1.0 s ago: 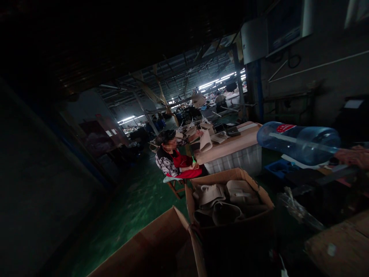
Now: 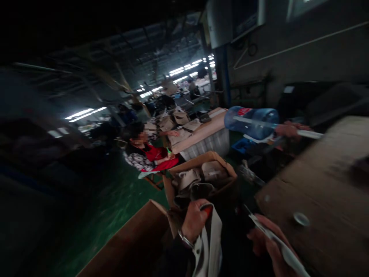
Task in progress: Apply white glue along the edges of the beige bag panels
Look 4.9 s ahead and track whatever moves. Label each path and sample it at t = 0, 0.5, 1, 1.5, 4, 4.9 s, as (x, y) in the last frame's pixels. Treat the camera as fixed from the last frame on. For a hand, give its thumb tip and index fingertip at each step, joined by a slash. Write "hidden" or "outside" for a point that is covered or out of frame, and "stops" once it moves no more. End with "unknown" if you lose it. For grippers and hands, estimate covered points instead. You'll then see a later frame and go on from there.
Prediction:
white glue squeeze bottle: (284, 251) outside (364, 258) (363, 248) hidden outside
beige bag panel: (209, 245) (266, 276) (274, 273) (272, 273) (267, 266) (266, 267)
left hand: (212, 213)/(214, 216) (286, 247)/(286, 249) (299, 243)/(296, 244) (301, 244)/(296, 242) (287, 240)/(286, 238) (289, 240)/(289, 240)
right hand: (274, 240)/(262, 221) (365, 267)/(362, 261) (332, 239)/(327, 231) (333, 235)/(326, 229) unknown

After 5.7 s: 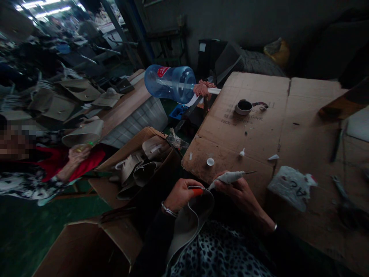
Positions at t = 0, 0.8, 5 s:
white glue squeeze bottle: (229, 178) (236, 203) (108, 236)
beige bag panel: (189, 225) (191, 231) outside
left hand: (204, 192)/(205, 191) (203, 197)/(203, 194) (93, 273)/(104, 255)
right hand: (217, 183)/(216, 186) (219, 206)/(214, 203) (77, 273)/(98, 230)

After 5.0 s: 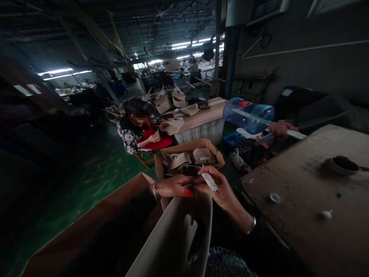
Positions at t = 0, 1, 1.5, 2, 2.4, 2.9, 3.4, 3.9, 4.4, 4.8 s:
white glue squeeze bottle: (210, 182) (281, 216) (334, 235) (306, 218) (315, 216) (326, 216) (318, 215) (313, 211) (306, 207) (330, 213)
beige bag panel: (179, 235) (248, 240) (257, 228) (255, 230) (255, 234) (258, 238) (259, 242) (259, 246) (262, 250) (259, 245)
left hand: (192, 197)/(195, 193) (259, 216)/(258, 216) (270, 205)/(264, 206) (271, 207)/(266, 208) (273, 211)/(266, 210) (278, 216)/(274, 216) (281, 221)/(278, 222) (280, 225)/(279, 227) (282, 237)/(282, 236) (275, 224)/(272, 223)
right hand: (196, 187)/(202, 176) (264, 211)/(270, 201) (309, 218)/(307, 207) (290, 207)/(288, 199) (297, 206)/(292, 202) (310, 207)/(299, 213) (303, 208)/(297, 224) (299, 207)/(299, 223) (295, 209)/(299, 222) (309, 204)/(302, 209)

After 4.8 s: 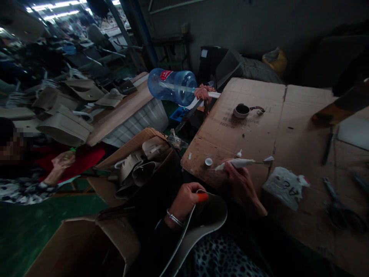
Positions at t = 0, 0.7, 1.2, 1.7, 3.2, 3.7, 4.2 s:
white glue squeeze bottle: (237, 164) (232, 171) (233, 169) (227, 171) (188, 197) (186, 200) (185, 203)
beige bag panel: (199, 229) (190, 228) (191, 228) (193, 231) (126, 238) (124, 241) (121, 238)
left hand: (208, 197)/(206, 197) (202, 187)/(200, 186) (204, 189)/(202, 188) (205, 191)/(204, 190) (75, 249)/(74, 250) (70, 257)/(70, 255) (72, 253)/(71, 252)
right hand: (225, 165)/(223, 169) (219, 171)/(216, 166) (222, 171)/(219, 177) (217, 174)/(216, 182) (173, 201)/(178, 190) unknown

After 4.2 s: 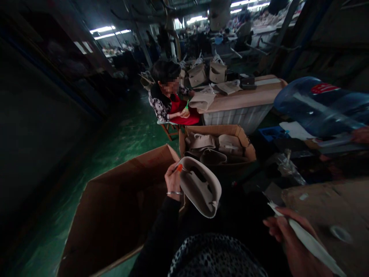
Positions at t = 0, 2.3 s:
white glue squeeze bottle: (308, 242) (253, 218)
beige bag panel: (200, 187) (217, 153)
left hand: (183, 168)/(180, 166) (154, 207)/(153, 204)
right hand: (279, 219)/(278, 214) (237, 207)/(237, 201)

